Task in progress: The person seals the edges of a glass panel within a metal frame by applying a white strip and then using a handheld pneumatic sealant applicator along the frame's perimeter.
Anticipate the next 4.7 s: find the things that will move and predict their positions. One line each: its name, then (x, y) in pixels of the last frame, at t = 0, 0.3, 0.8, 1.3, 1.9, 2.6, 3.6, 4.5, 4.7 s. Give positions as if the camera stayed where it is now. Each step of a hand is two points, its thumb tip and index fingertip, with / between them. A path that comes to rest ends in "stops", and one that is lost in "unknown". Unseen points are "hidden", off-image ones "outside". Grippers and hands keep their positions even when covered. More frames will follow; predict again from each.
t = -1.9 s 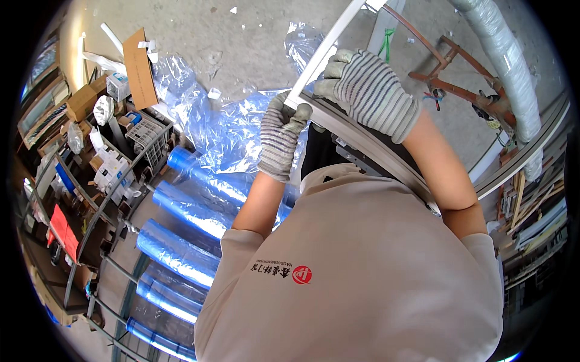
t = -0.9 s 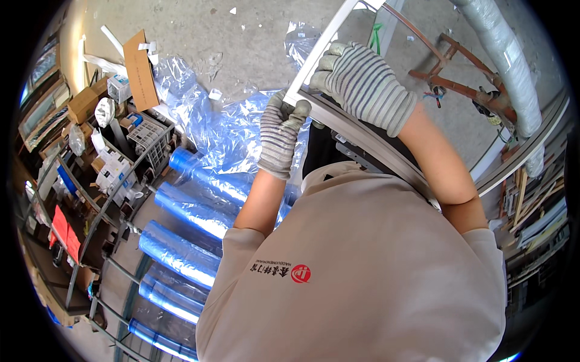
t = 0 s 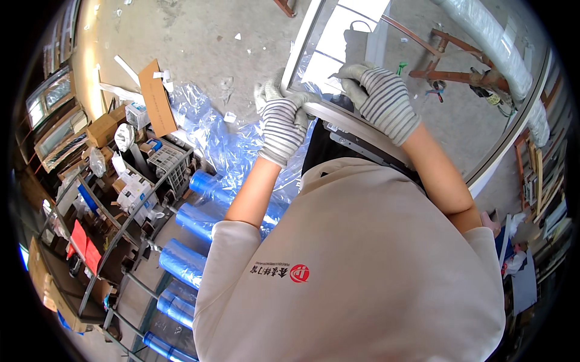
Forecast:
left hand: (297, 103)/(306, 97) (273, 114)/(271, 104) (285, 118)/(280, 106) (343, 135)/(358, 129) (300, 112)/(309, 95) (331, 144)/(343, 135) (326, 130)/(338, 127) (340, 154)/(348, 151) (333, 154)/(343, 150)
right hand: (345, 81)/(341, 75) (321, 94)/(314, 87) (323, 89)/(315, 87) (347, 93)/(338, 84) (372, 103)/(363, 98) (348, 111)/(343, 101) (361, 100)/(353, 97) (341, 113)/(335, 94) (343, 109)/(336, 96)

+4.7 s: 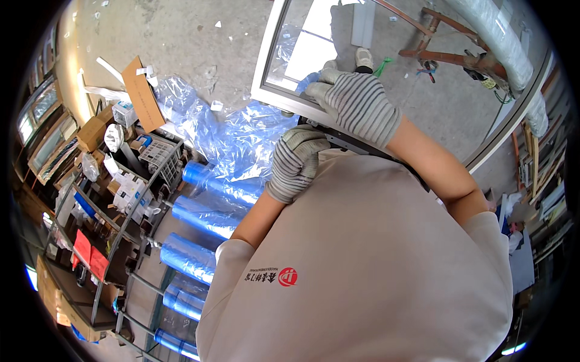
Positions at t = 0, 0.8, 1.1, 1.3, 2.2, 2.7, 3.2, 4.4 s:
right hand: (324, 101)/(317, 87) (329, 91)/(323, 85) (330, 96)/(329, 88) (332, 94)/(329, 89) (334, 110)/(323, 96) (329, 109)/(320, 92) (329, 106)/(325, 96) (334, 100)/(328, 92)

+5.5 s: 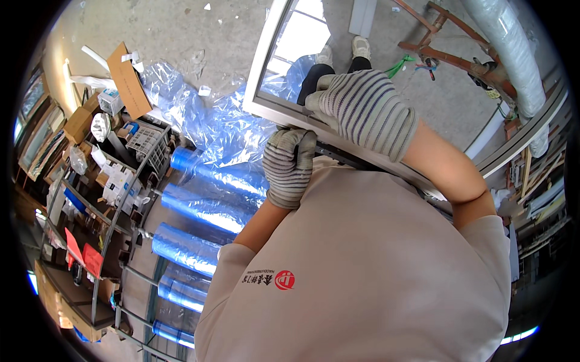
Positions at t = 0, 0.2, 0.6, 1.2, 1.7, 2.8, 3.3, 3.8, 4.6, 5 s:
small flat metal scraper blade: hidden hidden hidden hidden (307, 105) (303, 102) (305, 108) hidden hidden (384, 103)
left hand: (310, 135)/(306, 134) (310, 135)/(305, 133) (309, 135)/(306, 134) (311, 134)/(308, 133) (314, 135)/(308, 131) (314, 132)/(308, 131) (316, 133)/(309, 133) (317, 131)/(310, 131) (318, 132)/(312, 130) (309, 124)/(322, 111)
right hand: (325, 108)/(325, 104) (329, 107)/(329, 104) (329, 112)/(330, 107) (325, 112)/(321, 101) (323, 103)/(329, 94) (319, 90)/(315, 82) (323, 98)/(325, 92) (325, 92)/(331, 85) (329, 90)/(332, 83) (381, 122)/(380, 94)

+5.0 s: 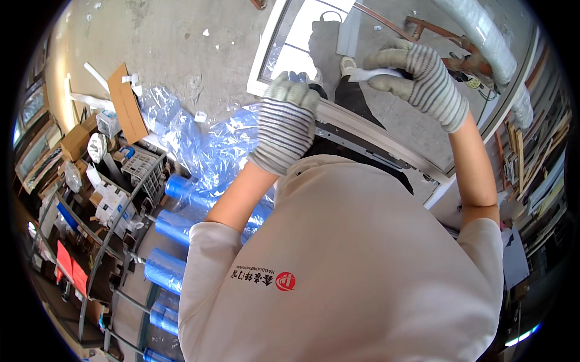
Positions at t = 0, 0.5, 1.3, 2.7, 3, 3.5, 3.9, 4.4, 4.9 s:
small flat metal scraper blade: (373, 74) (441, 147) (463, 188) (446, 164) (445, 165) (449, 161) (446, 169) (446, 163) (450, 160)
left hand: (308, 111)/(319, 95) (322, 105)/(320, 91) (446, 193)/(444, 189) (460, 325)/(444, 346) (438, 323)/(419, 339) (427, 317)/(407, 332) (424, 318)/(403, 328) (401, 247)/(377, 243) (420, 191)/(409, 184)
right hand: (373, 90)/(369, 68) (451, 147)/(436, 141) (471, 188)/(469, 182) (459, 154)/(449, 154) (460, 157)/(450, 158) (466, 154)/(455, 153) (459, 159)/(448, 160) (457, 151)/(448, 157) (459, 147)/(452, 151)

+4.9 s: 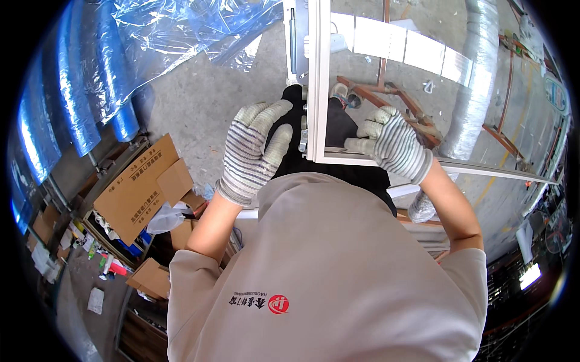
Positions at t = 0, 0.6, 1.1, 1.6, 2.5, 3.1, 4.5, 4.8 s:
small flat metal scraper blade: (339, 149) (388, 146) (425, 144) hidden hidden hidden hidden hidden
black pneumatic gun with blue hose: hidden hidden hidden hidden hidden (192, 346) (201, 358) (169, 334)
left hand: (286, 132)/(285, 106) (336, 163)/(339, 153) (385, 172)/(392, 152) (379, 143)/(376, 146) (251, 218)/(254, 213) (237, 290)/(236, 290) (197, 353)/(194, 349) (192, 334)/(187, 327)
right hand: (362, 147)/(350, 144) (441, 146)/(441, 135) (430, 152)/(424, 145) (446, 155)/(445, 150) (303, 208)/(297, 208) (240, 260)/(240, 259) (240, 259)/(239, 254) (235, 272)/(228, 260)

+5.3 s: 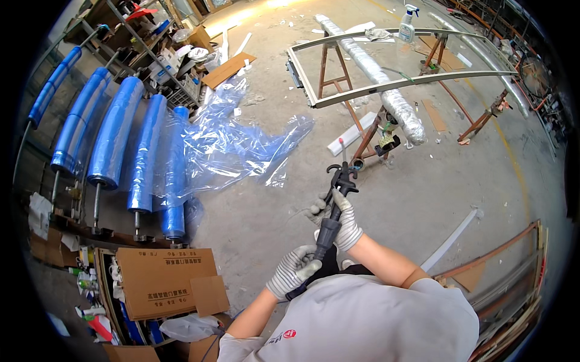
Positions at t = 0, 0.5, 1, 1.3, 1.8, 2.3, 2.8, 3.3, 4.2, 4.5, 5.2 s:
black pneumatic gun with blue hose: (334, 211) (346, 125) (342, 93) (342, 82) (341, 92) (333, 67) (336, 73) (351, 80) (409, 98) (417, 131) (511, 133)
left hand: (316, 262)/(314, 250) (280, 196)/(305, 211) (301, 170)/(301, 163) (322, 145)/(313, 141) (350, 124)/(332, 123) (349, 131)/(330, 117) (333, 133)/(321, 129) (346, 127)/(339, 118) (338, 123)/(331, 109) (353, 144)/(342, 128) (436, 156)/(435, 150)
right hand: (337, 190)/(326, 197) (348, 103)/(332, 112) (346, 76)/(330, 86) (338, 65)/(331, 77) (326, 72)/(330, 82) (323, 53)/(325, 61) (327, 55)/(327, 63) (341, 63)/(339, 73) (398, 85)/(405, 99) (401, 117)/(408, 133) (506, 121)/(503, 132)

